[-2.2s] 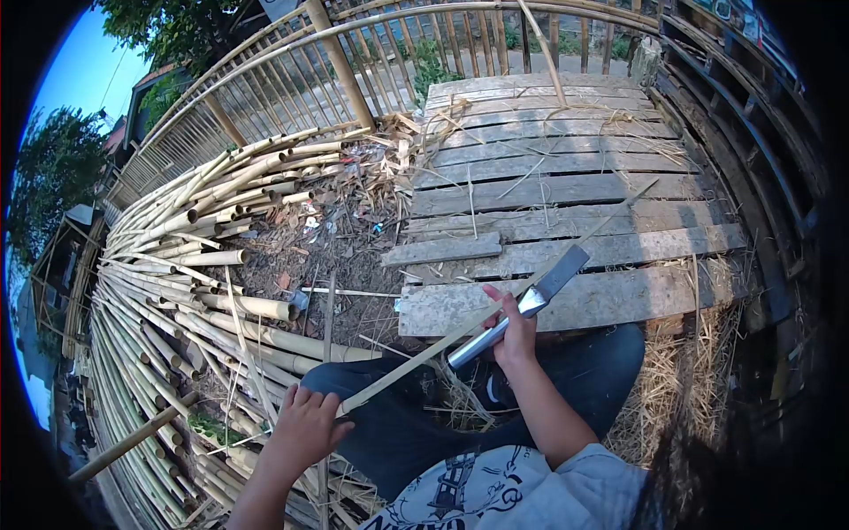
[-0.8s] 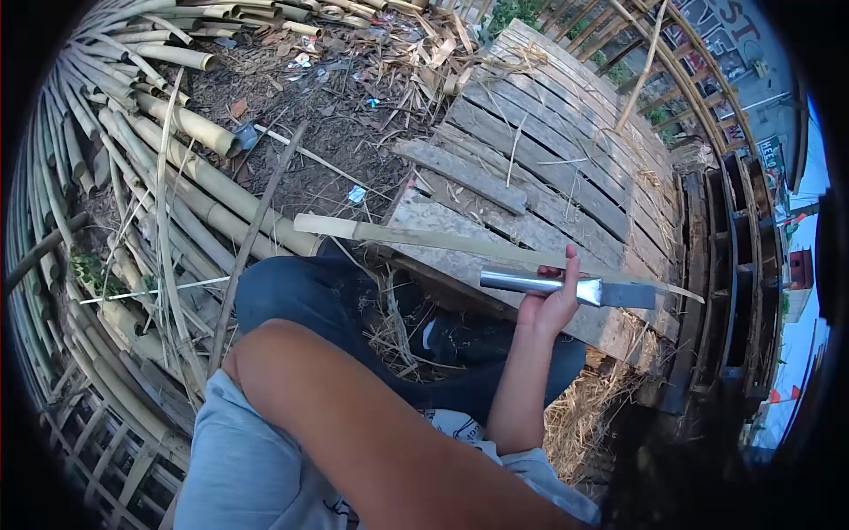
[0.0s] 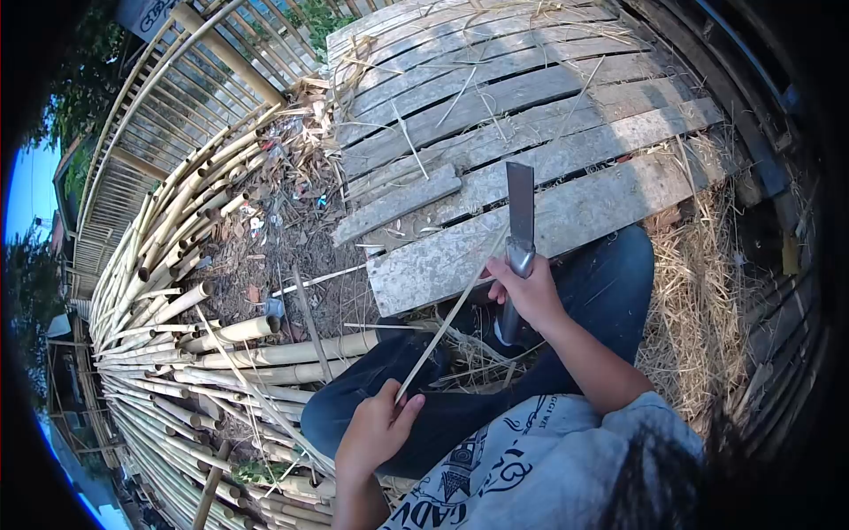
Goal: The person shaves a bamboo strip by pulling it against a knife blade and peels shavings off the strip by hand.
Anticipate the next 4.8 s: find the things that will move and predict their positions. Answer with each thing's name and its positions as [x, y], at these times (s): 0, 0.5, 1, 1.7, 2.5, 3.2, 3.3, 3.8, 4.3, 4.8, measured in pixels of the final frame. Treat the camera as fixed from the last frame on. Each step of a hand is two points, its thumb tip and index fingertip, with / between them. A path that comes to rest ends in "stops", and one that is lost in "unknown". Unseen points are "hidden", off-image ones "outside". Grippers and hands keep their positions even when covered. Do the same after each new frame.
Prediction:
long thin bamboo strip: [491, 256] [520, 227] [518, 237] [525, 226] [524, 243] [524, 247] [513, 247] [451, 227] [466, 250] [495, 252]
metal-handled knife: [520, 252] [558, 230] [559, 217] [577, 185] [573, 197] [524, 286] [507, 310] [587, 235] [560, 251] [559, 224]
left hand: [421, 398]/[400, 407] [439, 398]/[422, 406] [427, 425]/[403, 405] [393, 468]/[382, 448] [383, 460]/[373, 458] [387, 462]/[375, 455] [384, 462]/[369, 453] [367, 455]/[354, 452] [382, 450]/[373, 451] [385, 454]/[380, 454]
right hand: [486, 261]/[498, 271] [553, 228]/[554, 241] [546, 215]/[549, 227] [561, 186]/[571, 196] [564, 214]/[572, 212] [529, 304]/[526, 293] [512, 325]/[510, 312] [588, 256]/[588, 240] [557, 266]/[558, 252] [553, 242]/[553, 230]

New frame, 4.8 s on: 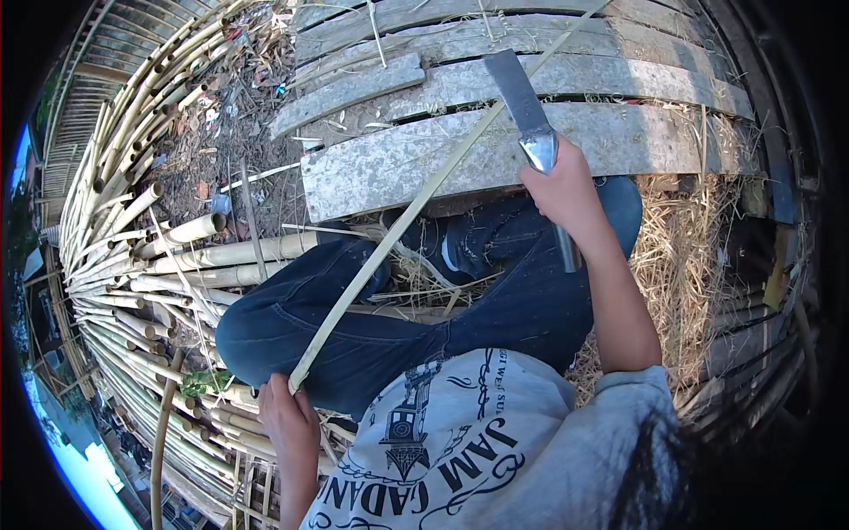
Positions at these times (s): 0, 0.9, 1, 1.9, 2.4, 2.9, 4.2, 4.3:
long thin bamboo strip: [451, 164] [416, 200] [385, 224] [398, 206] [440, 184] [446, 165] [418, 118] [421, 113]
metal-handled knife: [539, 148] [498, 222] [488, 223] [472, 176] [513, 187] [450, 222] [453, 257] [428, 286]
left hand: [296, 389]/[290, 389] [302, 369]/[285, 381] [299, 371]/[282, 382] [301, 378]/[283, 386] [300, 373]/[280, 385] [306, 375]/[290, 378] [295, 369]/[276, 385] [299, 364]/[280, 386]
right hand: [526, 168]/[529, 154] [474, 238]/[488, 230] [465, 245]/[479, 236] [450, 191]/[470, 178] [492, 204]/[504, 187] [442, 247]/[449, 217] [452, 286]/[460, 259] [437, 313]/[438, 281]

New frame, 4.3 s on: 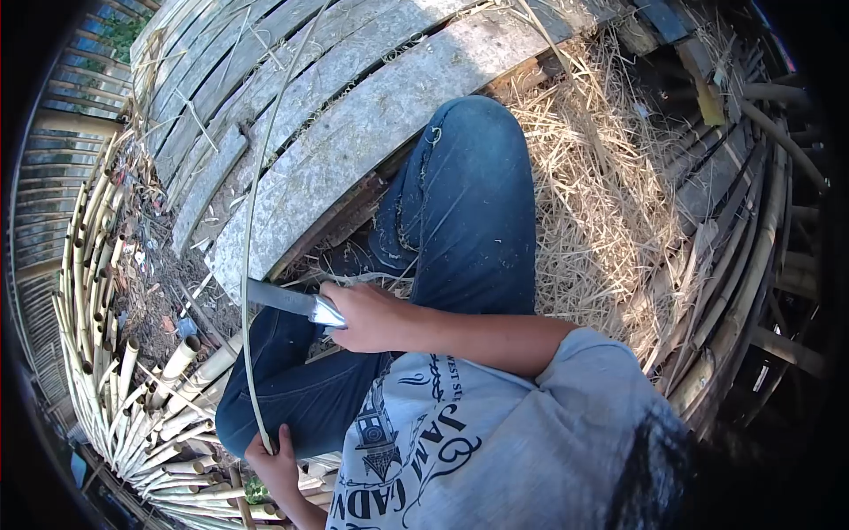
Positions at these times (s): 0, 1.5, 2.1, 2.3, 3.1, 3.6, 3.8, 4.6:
long thin bamboo strip: [257, 172] [303, 193] [299, 189] [301, 199] [301, 199] [288, 213] [278, 218] [261, 259]
metal-handled knife: [325, 311] [339, 158] [344, 157] [328, 185] [313, 240] [304, 285] [301, 303] [296, 351]
right hand: [343, 330]/[333, 302] [342, 186]/[333, 171] [342, 190]/[334, 169] [335, 210]/[322, 190] [323, 265]/[311, 236] [308, 305]/[301, 291] [304, 326]/[292, 302] [307, 372]/[283, 350]

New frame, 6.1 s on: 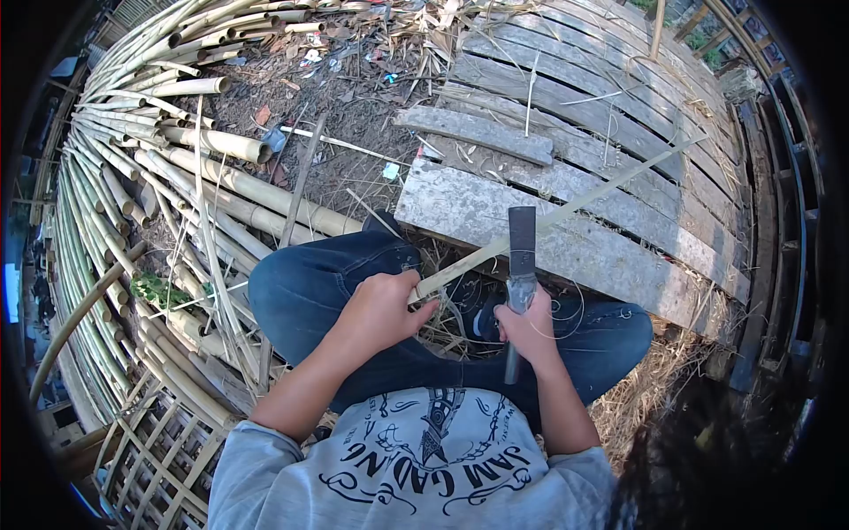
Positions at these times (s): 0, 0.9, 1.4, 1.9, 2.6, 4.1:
long thin bamboo strip: [568, 209] [547, 210] [552, 207] [550, 205] [553, 206] [550, 239]
metal-handled knife: [521, 289] [489, 299] [495, 295] [498, 295] [483, 302] [482, 304]
left hand: [430, 303]/[408, 296] [431, 307]/[416, 297] [434, 305]/[422, 289] [436, 303]/[423, 295] [440, 304]/[425, 295] outside
right hand: [496, 303]/[503, 291] [475, 318]/[478, 306] [467, 319]/[477, 312] [476, 314]/[483, 305] [452, 312]/[461, 300] [454, 302]/[457, 310]

